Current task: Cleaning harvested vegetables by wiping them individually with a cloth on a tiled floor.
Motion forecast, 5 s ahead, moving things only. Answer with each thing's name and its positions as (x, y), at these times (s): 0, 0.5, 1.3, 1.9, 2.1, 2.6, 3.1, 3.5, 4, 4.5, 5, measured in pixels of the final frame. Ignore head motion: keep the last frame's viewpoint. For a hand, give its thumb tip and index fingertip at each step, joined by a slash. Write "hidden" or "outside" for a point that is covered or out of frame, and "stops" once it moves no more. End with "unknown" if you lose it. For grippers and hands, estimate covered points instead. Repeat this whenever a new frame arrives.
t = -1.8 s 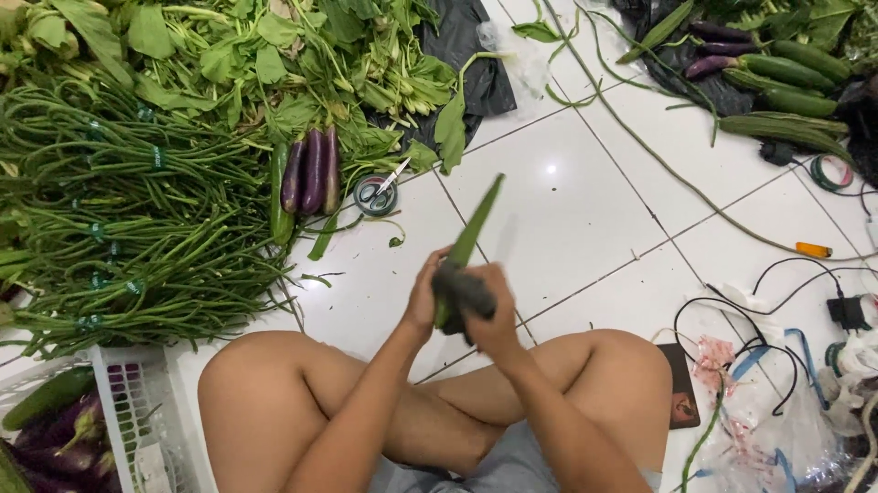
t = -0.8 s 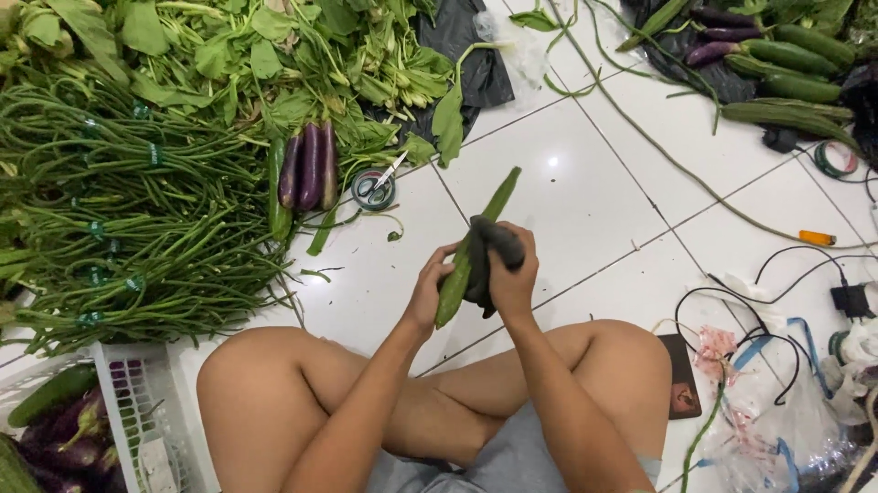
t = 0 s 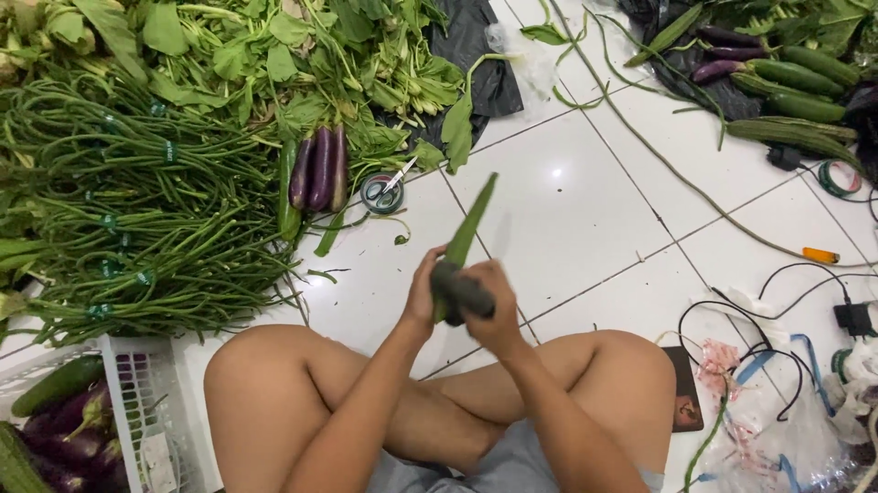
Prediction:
long green ridged gourd: (461, 248) (472, 261) (457, 243) (455, 241) (466, 257) (463, 256) (467, 252) (449, 242) (443, 235) (440, 243) (452, 247)
dark grey cloth: (460, 292) (488, 271) (458, 296) (458, 288) (489, 260) (485, 258) (491, 252) (452, 292) (438, 313) (437, 319) (451, 305)
left hand: (434, 258)/(450, 246) (454, 268)/(469, 254) (438, 262)/(448, 245) (433, 255)/(446, 242) (451, 268)/(465, 252) (449, 269)/(462, 252) (450, 265)/(463, 247) (432, 259)/(441, 236) (429, 247)/(435, 226) (429, 250)/(434, 233) (434, 256)/(442, 242)
right hand: (459, 294)/(457, 282) (485, 266)/(490, 253) (459, 296)/(458, 279) (458, 287)/(457, 270) (487, 257)/(489, 240) (484, 260)/(486, 239) (490, 251)/(492, 224) (451, 296)/(448, 271) (437, 318)/(430, 297) (439, 323)/(429, 303) (453, 304)/(445, 289)

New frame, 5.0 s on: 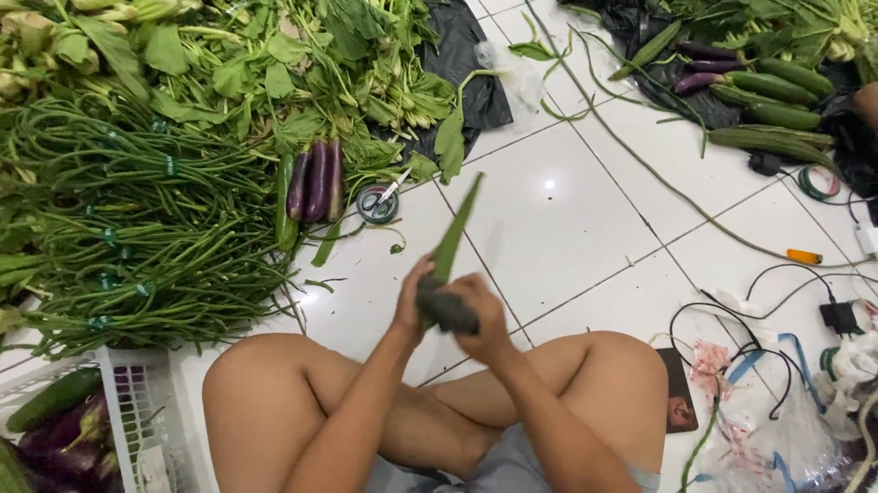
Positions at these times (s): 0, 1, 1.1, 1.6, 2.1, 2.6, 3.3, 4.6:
long green ridged gourd: (446, 252) (452, 261) (438, 254) (453, 256) (466, 269) (463, 268) (459, 264) (460, 288)
dark grey cloth: (446, 308) (466, 277) (443, 297) (462, 286) (488, 264) (486, 260) (469, 287) (508, 247)
left hand: (428, 261)/(435, 247) (435, 264)/(444, 250) (422, 259)/(429, 245) (431, 260)/(445, 249) (451, 276)/(462, 259) (449, 271)/(458, 255) (440, 272)/(453, 260) (450, 299)/(459, 271)
right hand: (448, 308)/(439, 293) (465, 280)/(465, 263) (447, 302)/(440, 287) (459, 288)/(458, 273) (485, 260)/(487, 251) (486, 260)/(487, 242) (467, 297)/(463, 275) (509, 240)/(514, 228)

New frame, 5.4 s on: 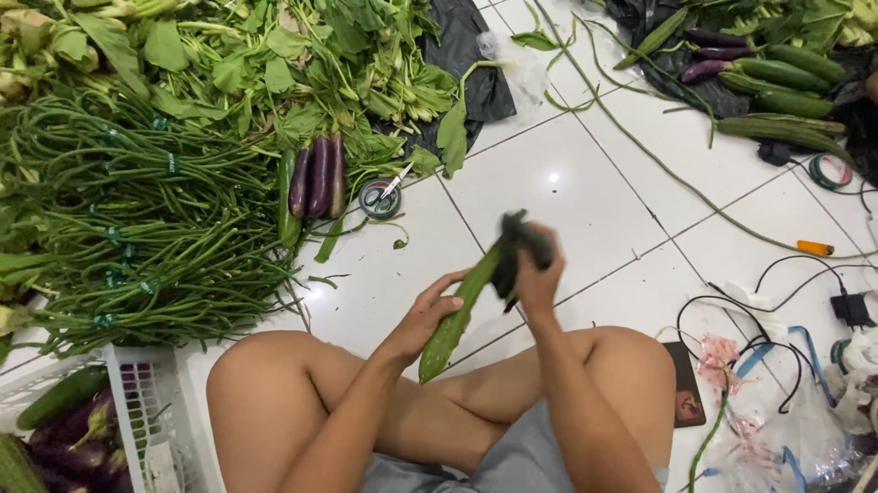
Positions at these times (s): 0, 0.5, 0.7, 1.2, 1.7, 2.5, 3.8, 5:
long green ridged gourd: (469, 290) (478, 298) (451, 287) (460, 293) (469, 291) (447, 286) (446, 289) (459, 288)
dark grey cloth: (520, 249) (540, 238) (471, 283) (501, 265) (523, 243) (471, 283) (476, 272) (499, 255)
left hand: (460, 300)/(471, 275) (468, 308)/(478, 282) (444, 288)/(453, 269) (450, 295)/(463, 278) (458, 299)/(473, 277) (439, 286)/(455, 267) (438, 290)/(452, 269) (449, 294)/(463, 272)
right hand: (520, 250)/(524, 232) (536, 240)/(548, 221) (466, 281)/(469, 267) (497, 258)/(500, 250) (521, 244)/(531, 224) (467, 283)/(468, 269) (470, 270)/(475, 258) (498, 249)/(503, 237)

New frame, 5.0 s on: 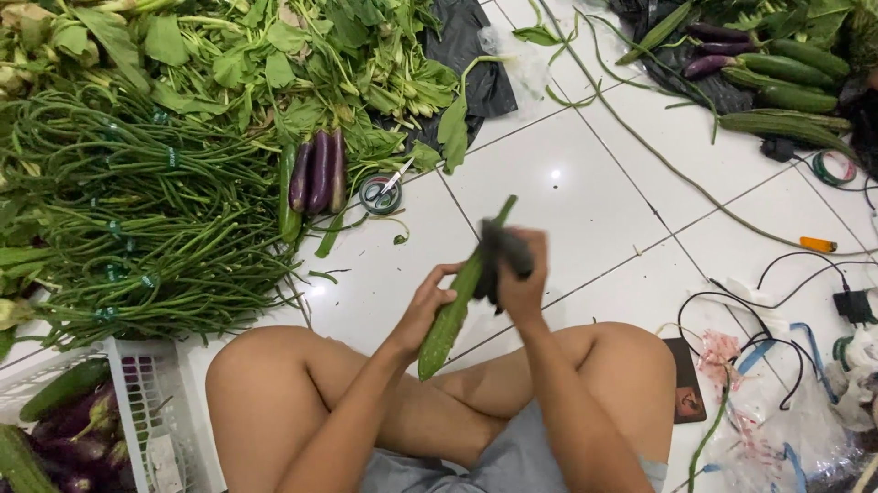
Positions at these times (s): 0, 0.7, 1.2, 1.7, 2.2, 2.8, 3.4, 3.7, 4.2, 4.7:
long green ridged gourd: (462, 288) (473, 294) (457, 290) (449, 289) (445, 285) (445, 288) (444, 291) (472, 297) (474, 297) (464, 294)
dark grey cloth: (502, 255) (532, 240) (497, 256) (480, 273) (470, 285) (470, 286) (471, 283) (527, 246) (536, 240) (523, 241)
right hand: (501, 249)/(506, 237) (530, 239)/(537, 222) (494, 246)/(496, 240) (477, 267)/(479, 262) (466, 287)/(467, 273) (466, 283)/(468, 271) (464, 277)/(470, 265) (525, 234)/(537, 222) (533, 237)/(542, 221) (519, 233)/(528, 221)

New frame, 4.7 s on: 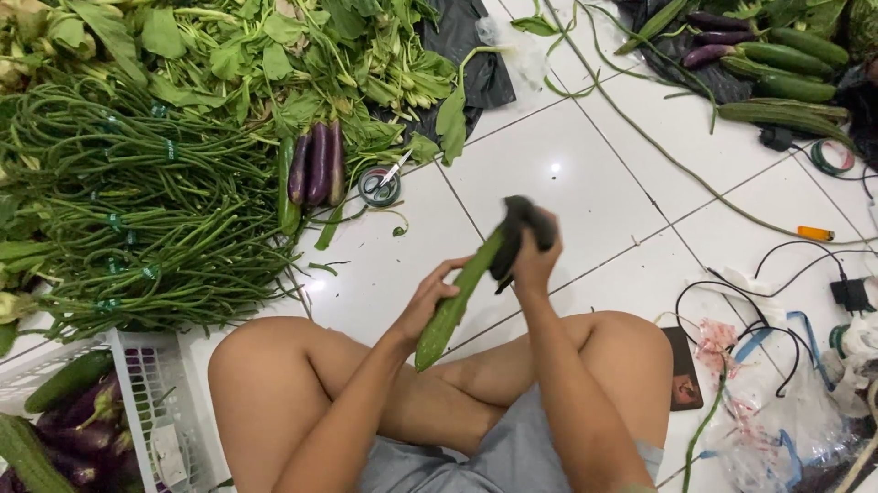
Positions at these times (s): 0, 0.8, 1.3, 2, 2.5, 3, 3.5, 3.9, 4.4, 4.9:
long green ridged gourd: (464, 286) (455, 280) (463, 285) (442, 274) (452, 278) (462, 284) (470, 285) (447, 273) (436, 269) (441, 266)
dark grey cloth: (523, 233) (501, 252) (518, 239) (467, 272) (488, 252) (513, 240) (534, 230) (477, 256) (458, 263) (464, 260)
left hand: (456, 289)/(472, 261) (446, 282)/(461, 252) (457, 287)/(472, 260) (435, 272)/(449, 248) (444, 277)/(459, 251) (455, 286)/(472, 259) (461, 292)/(480, 263) (439, 276)/(454, 251) (428, 267)/(440, 246) (433, 268)/(443, 242)
right hand: (518, 225)/(527, 213) (493, 245)/(503, 233) (517, 236)/(525, 222) (461, 270)/(465, 257) (485, 251)/(493, 233) (511, 233)/(521, 217) (532, 229)/(543, 207) (474, 249)/(478, 238) (452, 260)/(455, 245) (458, 257)/(460, 244)

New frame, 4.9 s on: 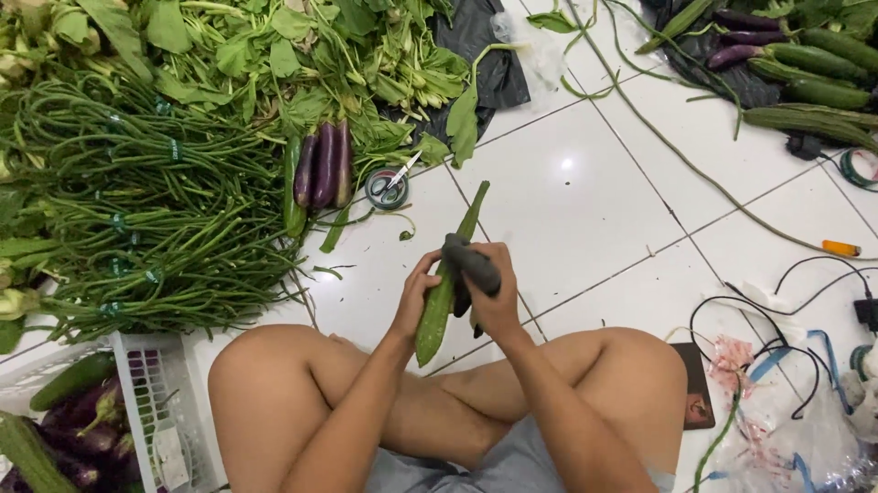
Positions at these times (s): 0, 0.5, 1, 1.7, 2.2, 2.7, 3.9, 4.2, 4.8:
long green ridged gourd: (446, 275) (454, 275) (457, 276) (447, 255) (444, 265) (448, 305) (385, 389) (386, 380) (400, 371)
dark grey cloth: (469, 271) (480, 272) (487, 264) (469, 260) (468, 271) (487, 298) (397, 397) (396, 363) (431, 330)
left hand: (438, 277)/(449, 251) (449, 282)/(462, 253) (447, 279)/(460, 250) (436, 263)/(446, 236) (435, 268)/(446, 241) (430, 308)/(443, 256) (369, 408)/(375, 366) (370, 401)/(382, 357) (383, 389)/(393, 356)
right hand: (463, 268)/(466, 255) (473, 270)/(477, 260) (479, 258)/(485, 251) (460, 257)/(467, 245) (462, 268)/(468, 253) (476, 302)/(488, 276) (393, 404)/(390, 382) (403, 367)/(388, 345) (429, 326)/(430, 309)

